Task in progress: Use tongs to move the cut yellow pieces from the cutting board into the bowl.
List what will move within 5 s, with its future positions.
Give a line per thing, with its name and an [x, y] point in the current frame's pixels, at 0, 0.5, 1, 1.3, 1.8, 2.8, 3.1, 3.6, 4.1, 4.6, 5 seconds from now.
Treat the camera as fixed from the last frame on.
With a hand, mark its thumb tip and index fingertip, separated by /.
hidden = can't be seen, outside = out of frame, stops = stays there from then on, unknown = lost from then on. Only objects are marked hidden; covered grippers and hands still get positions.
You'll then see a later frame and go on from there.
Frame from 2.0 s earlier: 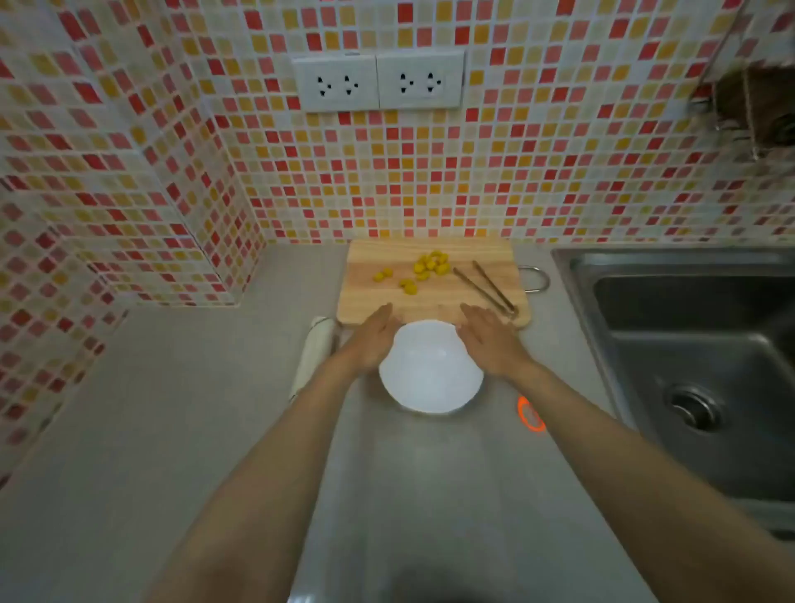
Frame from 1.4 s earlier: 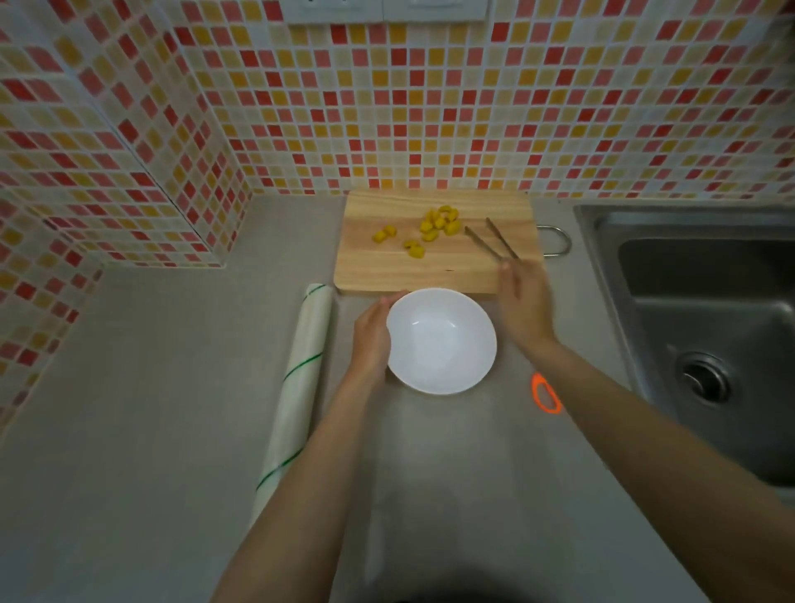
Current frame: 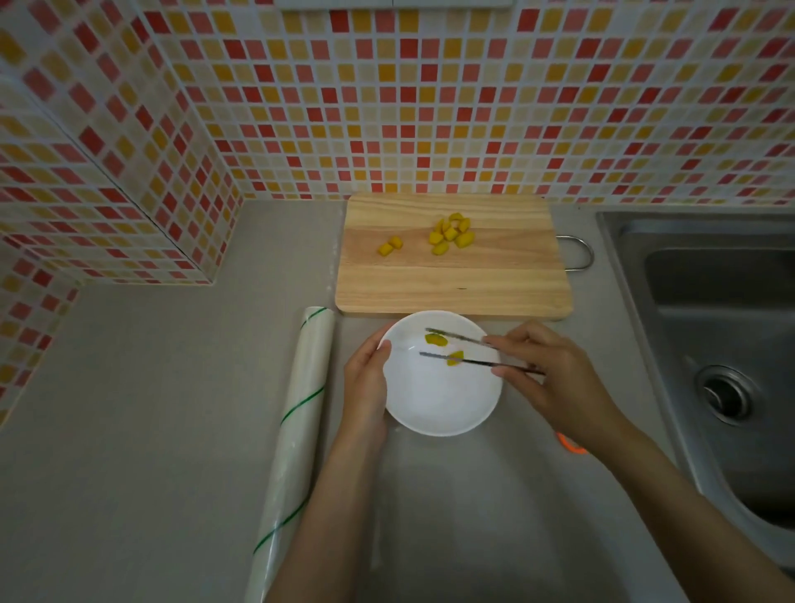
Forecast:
metal tongs: [478, 352] [496, 247] [482, 239] [493, 305] [511, 296] [494, 247] [489, 302] [517, 303] [463, 251] [468, 265] [494, 361]
white bowl: [441, 373] [447, 382] [455, 377] [450, 377] [455, 382] [454, 378] [448, 375] [455, 382] [459, 383] [453, 378] [450, 382]
pair of yellow pieces: [445, 348] [451, 384] stops
yellow piece: hidden hidden [452, 231] [450, 290] [417, 360] stops
pair of yellow pieces: [465, 234] [465, 234] [465, 234] [465, 234] [465, 234] [464, 227] [452, 276] [455, 388] stops
pair of yellow pieces: hidden hidden hidden [442, 245] [442, 245] [442, 245] [442, 245] [442, 245] [442, 245] [447, 246] [463, 368]
right hand: [494, 368]/[484, 336] [509, 263]/[511, 237] [495, 248]/[491, 230] [506, 319]/[500, 294] [519, 316]/[520, 280] [497, 254]/[494, 250] [500, 317]/[492, 293] [527, 324]/[528, 293] [473, 266]/[474, 257] [480, 277]/[475, 259] [508, 392]/[506, 355]

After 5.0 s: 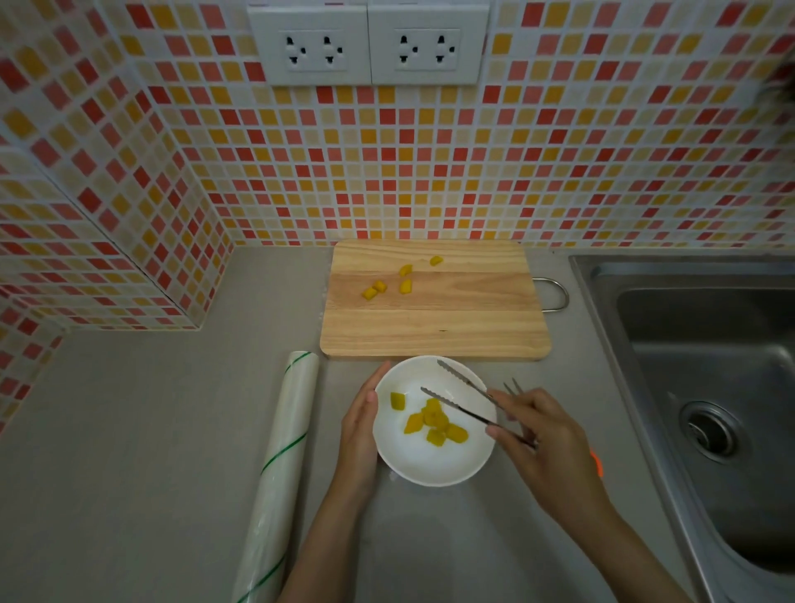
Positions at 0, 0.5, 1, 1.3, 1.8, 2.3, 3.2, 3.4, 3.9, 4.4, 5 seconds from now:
metal tongs: [476, 399] [443, 295] [427, 273] [435, 289] [478, 375] [469, 269] [504, 403] [533, 387] [424, 295] [428, 300] [486, 363]
pair of yellow pieces: [405, 280] [405, 280] [411, 263] [414, 274] [425, 408] [425, 408] hidden hidden hidden hidden hidden
yellow piece: [436, 260] [436, 260] [436, 260] [436, 260] [436, 260] [436, 260] [468, 403] hidden hidden hidden hidden
yellow piece: [380, 286] [380, 286] [380, 286] [380, 286] [380, 286] [380, 286] [380, 286] [380, 286] [380, 286] [395, 284] [415, 446]
left hand: [381, 385]/[392, 366] [384, 391]/[401, 370] [380, 385]/[401, 363] [380, 381]/[398, 361] [378, 386]/[396, 365] [386, 390]/[404, 371] [376, 385]/[393, 365] [382, 388]/[397, 368] [389, 393]/[406, 373] [374, 382]/[392, 363] [385, 388]/[399, 370]
right hand: [490, 430]/[487, 392] [447, 308]/[453, 293] [437, 280]/[432, 272] [449, 301]/[438, 288] [487, 397]/[483, 358] [472, 278]/[476, 282] [516, 430]/[509, 393] [531, 410]/[529, 370] [429, 301]/[429, 291] [438, 312]/[431, 297] [494, 386]/[489, 346]

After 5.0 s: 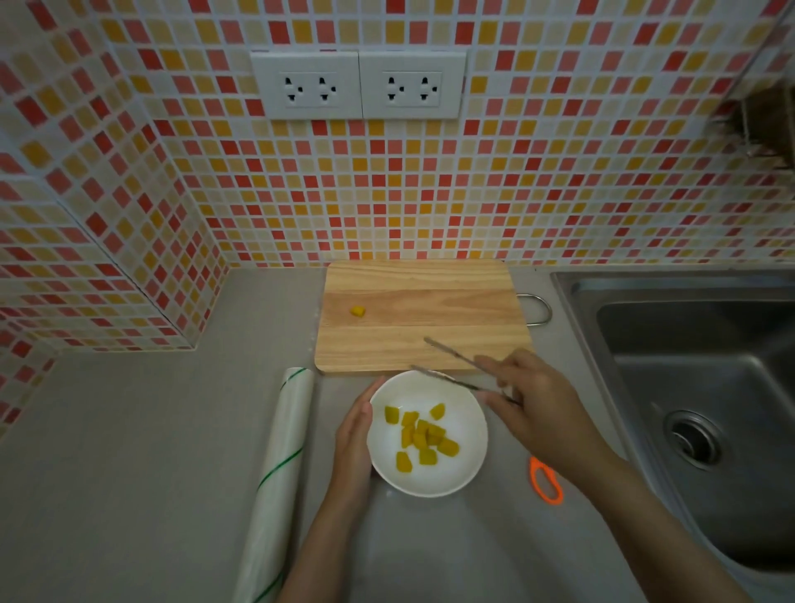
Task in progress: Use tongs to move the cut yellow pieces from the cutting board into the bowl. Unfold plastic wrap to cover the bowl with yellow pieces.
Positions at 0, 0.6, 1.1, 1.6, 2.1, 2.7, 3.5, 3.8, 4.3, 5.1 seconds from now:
metal tongs: [470, 370] [391, 314] [421, 369] [445, 408] [483, 310] [497, 321] [484, 328] stops
white bowl: [427, 433] [431, 431] [418, 417] [426, 430] stops
plastic wrap roll with green stripe: [275, 490] [275, 490] [275, 490] [275, 490] [275, 490] [275, 490] [261, 504] [271, 475] [322, 459] [347, 471]
yellow piece: [358, 311] [360, 304] [379, 352] [397, 436] stops
left hand: [375, 400]/[389, 383] [378, 398]/[396, 381] [369, 384]/[382, 369] [373, 397]/[387, 378] [374, 396]/[390, 378] [355, 373]/[375, 353] [236, 482]/[247, 436] [256, 458]/[240, 413] [316, 442]/[298, 392] [369, 452]/[341, 380]
right hand: [479, 392]/[472, 355] [398, 316]/[393, 309] [432, 381]/[425, 360] [447, 422]/[440, 384] [487, 328]/[499, 316] [478, 332]/[508, 295] [264, 496]/[271, 497] [285, 437]/[279, 435] [346, 412]/[341, 421] [383, 370]/[376, 396]

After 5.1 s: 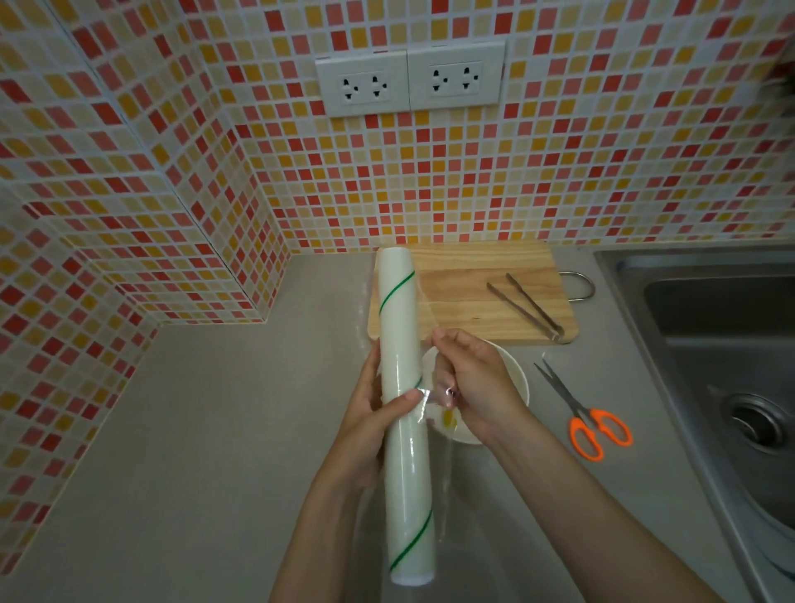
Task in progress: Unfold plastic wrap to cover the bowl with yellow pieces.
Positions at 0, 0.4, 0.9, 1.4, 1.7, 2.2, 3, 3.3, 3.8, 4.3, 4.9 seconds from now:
plastic wrap roll with green stripe: [404, 410] [411, 408] [424, 410] [412, 392] [414, 392] [400, 390] [403, 395] [400, 399] [399, 402] [398, 403] [406, 404]
clear plastic wrap sheet: [435, 404] [448, 408] [482, 408] [481, 398] [484, 401] [475, 399] [474, 404] [472, 406] [471, 403] [471, 401] [475, 398]
left hand: [423, 393]/[397, 338] [423, 385]/[423, 348] [441, 360]/[421, 321] [403, 344]/[415, 308] [416, 361]/[412, 318] [401, 352]/[396, 316] [413, 370]/[403, 336] [411, 371]/[402, 338] [409, 372]/[398, 339] [408, 370]/[397, 337] [423, 375]/[407, 338]
right hand: [434, 326]/[429, 347] [471, 320]/[463, 333] [526, 314]/[520, 328] [552, 316]/[545, 328] [559, 333]/[553, 342] [550, 333]/[543, 340] [519, 369]/[507, 362] [509, 381]/[503, 376] [505, 331]/[483, 323] [541, 319]/[507, 317] [547, 371]/[562, 347]

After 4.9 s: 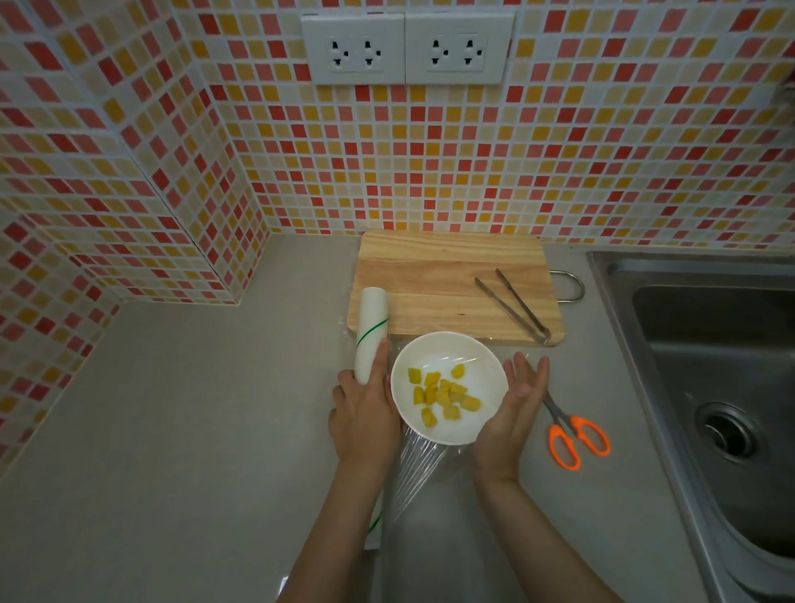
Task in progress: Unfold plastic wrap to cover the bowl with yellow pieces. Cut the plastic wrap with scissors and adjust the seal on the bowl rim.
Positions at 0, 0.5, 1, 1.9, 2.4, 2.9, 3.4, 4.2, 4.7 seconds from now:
white bowl: [448, 388] [443, 384] [439, 384] [427, 381] stops
plastic wrap roll with green stripe: [370, 413] [362, 413] [353, 411] [341, 409] [345, 403] [342, 407] [337, 410] [334, 411] [331, 416]
orange-handled scissors: [562, 419] [562, 419] [562, 419] [562, 419] [559, 434] outside [376, 567] [349, 514] [330, 492]
clear plastic wrap sheet: [446, 403] [437, 401] [428, 403] [428, 405] [429, 407] [427, 407] [422, 408] [415, 401] [411, 402]
left hand: [393, 377]/[378, 337] [378, 370]/[368, 337] [361, 365]/[358, 328] [336, 374]/[322, 350] [335, 372]/[329, 350] [332, 375]/[326, 353] [326, 378]/[320, 355] [320, 381]/[320, 358] [317, 383]/[316, 361]
right hand: [520, 379]/[537, 353] [500, 368]/[530, 342] [436, 432]/[466, 320] [458, 378]/[498, 314] [567, 433]/[574, 433] outside [345, 582]/[384, 551] [323, 504]/[359, 507] [314, 463]/[345, 489]

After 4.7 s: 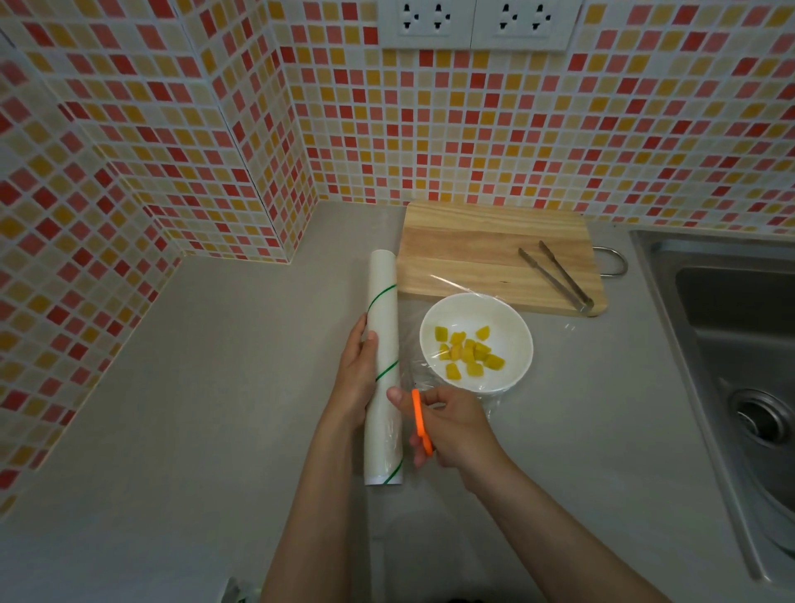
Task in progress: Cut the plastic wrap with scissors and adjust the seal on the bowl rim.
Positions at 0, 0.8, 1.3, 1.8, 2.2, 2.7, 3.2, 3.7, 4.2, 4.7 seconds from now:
plastic wrap roll with green stripe: [384, 364] [382, 366] [390, 370] [382, 365] [376, 370] [369, 378] [356, 399] [330, 397] [343, 386] [337, 388]
orange-handled scissors: [417, 398] [401, 362] [409, 345] [408, 318] [408, 306] [399, 297] [388, 292] [503, 276] [615, 373] [603, 375]
left hand: [374, 332]/[371, 314] [368, 332]/[376, 318] [378, 335]/[386, 325] [368, 331]/[372, 311] [369, 334]/[372, 312] [359, 342]/[364, 319] [343, 360]/[350, 334] [339, 375]/[317, 334] [356, 377]/[345, 327] [409, 340]/[391, 325]
right hand: [383, 391]/[407, 420] [370, 345]/[394, 381] [382, 328]/[402, 366] [381, 301]/[399, 346] [381, 283]/[397, 324] [373, 265]/[387, 304] [360, 259]/[380, 300] [472, 267]/[482, 269] [614, 388]/[630, 378] [625, 414]/[630, 408]

